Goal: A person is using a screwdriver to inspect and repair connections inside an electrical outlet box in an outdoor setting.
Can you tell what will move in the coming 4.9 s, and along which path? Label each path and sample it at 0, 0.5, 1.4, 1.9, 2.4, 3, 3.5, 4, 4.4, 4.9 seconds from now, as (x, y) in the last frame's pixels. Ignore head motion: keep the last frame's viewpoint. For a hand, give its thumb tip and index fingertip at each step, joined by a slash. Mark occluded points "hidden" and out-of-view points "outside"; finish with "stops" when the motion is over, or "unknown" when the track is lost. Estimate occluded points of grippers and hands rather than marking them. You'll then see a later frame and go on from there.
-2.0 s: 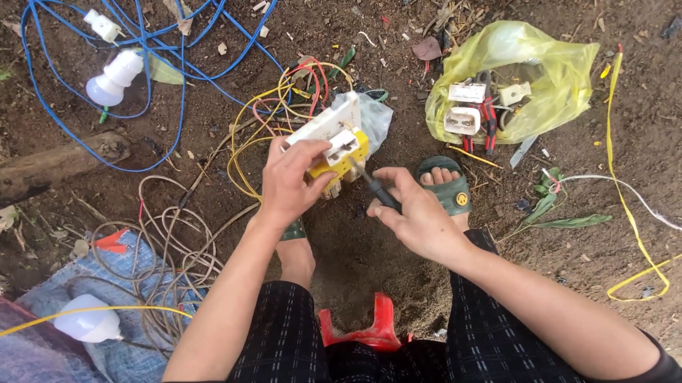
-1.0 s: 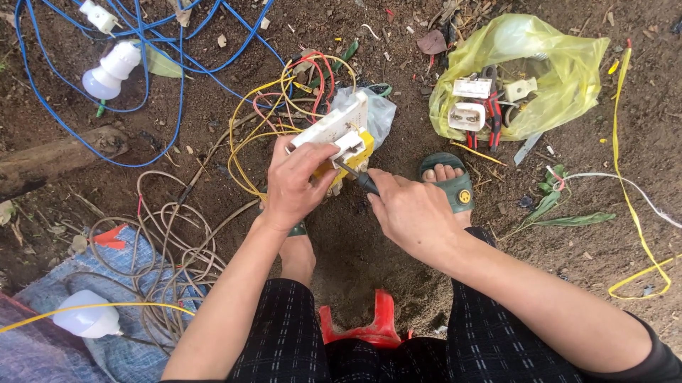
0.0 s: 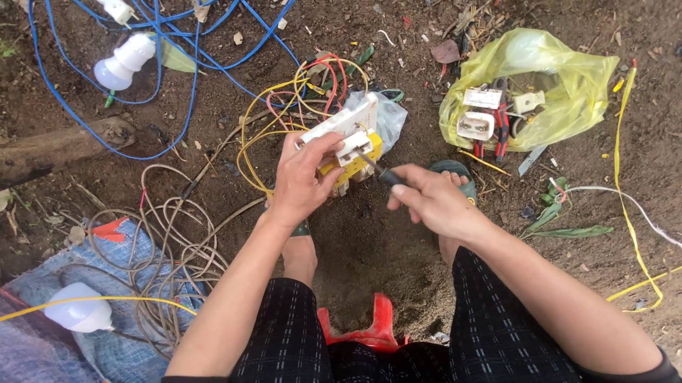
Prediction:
white and yellow outlet box with attached wires: (345, 140) (337, 144) (333, 134) stops
black-handled screwdriver: (389, 177) (378, 140) (378, 169) (373, 171) (364, 165) (348, 161) (350, 160) (348, 161) (344, 162) (348, 168)
left hand: (344, 168)/(343, 137) (328, 158)/(303, 111) (331, 165)/(322, 136) (335, 156)/(327, 138) (334, 157)/(331, 140) (331, 157)/(328, 138) (332, 159)/(329, 142) stops
right hand: (399, 190)/(387, 176) (370, 151)/(372, 145) (386, 188)/(383, 158) (383, 184)/(375, 164) (374, 175)/(371, 158) (361, 177)/(353, 164) (358, 173)/(364, 152) (356, 176)/(368, 161) (351, 180)/(360, 171) (352, 187)/(361, 175)

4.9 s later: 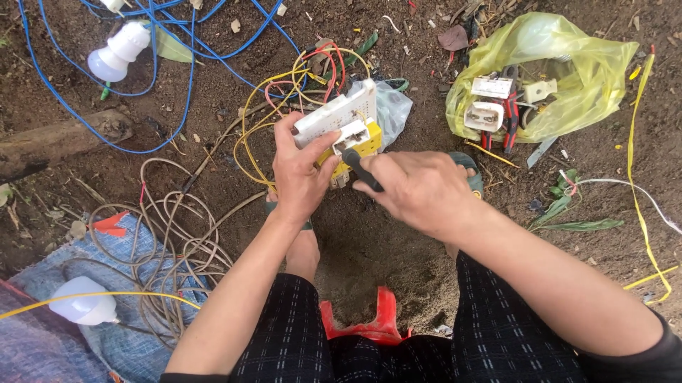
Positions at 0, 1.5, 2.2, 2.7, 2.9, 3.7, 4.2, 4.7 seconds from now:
black-handled screwdriver: (356, 165) (370, 165) (429, 148) (411, 150) (410, 153) (408, 150) (403, 151) (405, 144)
right hand: (360, 185)/(370, 173) (361, 177)/(360, 149) (432, 159)/(442, 141) (415, 159)/(421, 140) (412, 164)/(418, 144) (405, 167)/(419, 134) (404, 164)/(421, 145) (411, 150)/(432, 146)

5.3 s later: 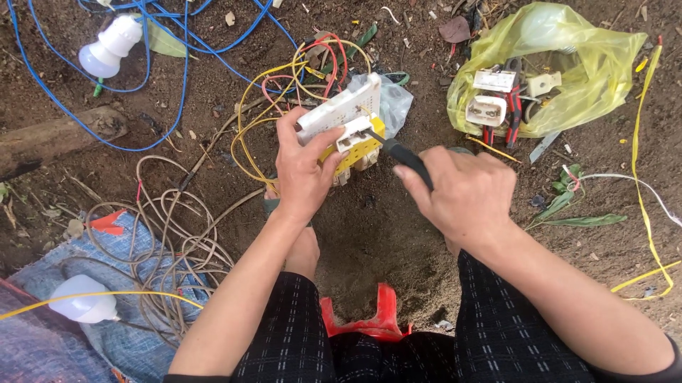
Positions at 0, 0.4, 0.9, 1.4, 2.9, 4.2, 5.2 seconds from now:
white and yellow outlet box with attached wires: (346, 127) (345, 127) (346, 128) (347, 127) (336, 134) (331, 133) (331, 130)
black-handled screwdriver: (401, 154) (381, 166) (369, 162) (371, 167) (367, 141) stops
left hand: (343, 150)/(339, 136) (343, 149)/(338, 135) (342, 152)/(339, 137) (343, 152)/(340, 137) (338, 158)/(336, 157) (329, 159)/(317, 88) (327, 157)/(315, 98)
right hand: (401, 167)/(427, 166) (390, 176)/(404, 163) (383, 178)/(381, 163) (385, 176)/(403, 171) (362, 149)/(360, 138) (355, 133)/(362, 146) (348, 142)/(346, 113)

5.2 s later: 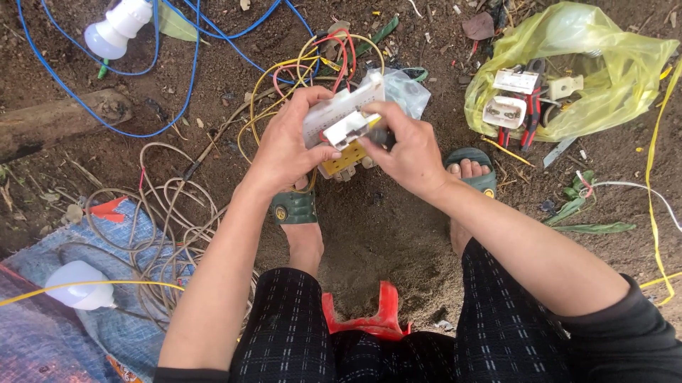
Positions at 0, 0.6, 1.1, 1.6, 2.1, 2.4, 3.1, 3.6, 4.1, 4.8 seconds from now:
white and yellow outlet box with attached wires: (347, 126) (358, 144) (374, 167) (375, 170) (375, 172) (374, 173) (375, 167) (361, 163) (363, 166) (366, 166)
black-handled screwdriver: (378, 136) (375, 184) (394, 207) (424, 179) (432, 177) (428, 176) (425, 177) (409, 169) (409, 171) (411, 174)
left hand: (343, 153)/(334, 91) (345, 176)/(350, 112) (365, 201)/(370, 163) (369, 203)/(381, 180) (364, 201)/(377, 180) (360, 202)/(366, 179) (355, 200)/(363, 171) (348, 193)/(347, 162) (354, 192)/(352, 166) (354, 195)/(357, 169)
right hand: (363, 138)/(363, 108) (373, 160)/(371, 155) (389, 187)/(392, 183) (395, 186)/(400, 185) (398, 186)/(402, 183) (393, 185)/(399, 180) (390, 187)/(394, 176) (374, 176)/(379, 172) stops

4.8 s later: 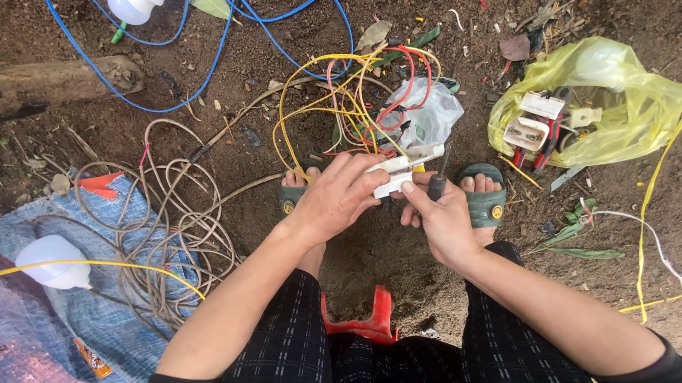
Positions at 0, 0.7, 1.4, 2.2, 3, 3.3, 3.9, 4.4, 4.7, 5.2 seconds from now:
white and yellow outlet box with attached wires: (395, 171) (394, 171) (387, 163) (376, 140) (397, 185) (399, 183) (406, 177) (405, 168) (409, 168) (414, 169)
black-handled screwdriver: (437, 184) (435, 185) (429, 172) (437, 115) (449, 147) (450, 147) (457, 144) (468, 192) (451, 197) (445, 191)
left hand: (383, 199)/(390, 173) (379, 194)/(394, 175) (367, 182)/(390, 143) (359, 158)/(372, 110) (379, 192)/(386, 145) (381, 199)/(387, 147) (381, 191)/(388, 140) (388, 186)/(388, 133) (395, 187)/(391, 131) (401, 193)/(398, 138)
right hand: (405, 183)/(406, 180) (400, 185)/(403, 181) (396, 175)/(399, 172) (400, 148)/(421, 105) (410, 181)/(436, 132) (413, 184)/(436, 131) (421, 176)/(443, 120) (460, 204)/(459, 169) (453, 213)/(456, 179) (452, 202)/(455, 175)

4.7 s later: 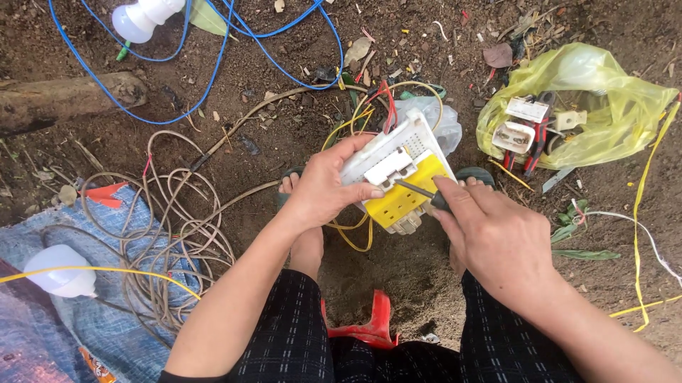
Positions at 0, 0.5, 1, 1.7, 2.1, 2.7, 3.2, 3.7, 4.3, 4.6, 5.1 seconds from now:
white and yellow outlet box with attached wires: (397, 172) (403, 173) (401, 167) (399, 164) (400, 165) (400, 164) (402, 165) (400, 163) (400, 163) (399, 162) (395, 159)
black-handled screwdriver: (438, 199) (432, 194) (430, 191) (427, 188) (429, 190) (435, 188) (430, 186) (432, 188) (427, 186) (429, 186) (422, 193)
right hand: (440, 214)/(442, 182) (439, 204)/(441, 177) (442, 209)/(438, 196) (437, 212)/(439, 189) (431, 219)/(441, 184) (440, 207)/(450, 175) (461, 218)/(442, 185) (444, 211)/(447, 181) (452, 215)/(441, 185) (444, 210)/(447, 185) (433, 215)/(432, 188)

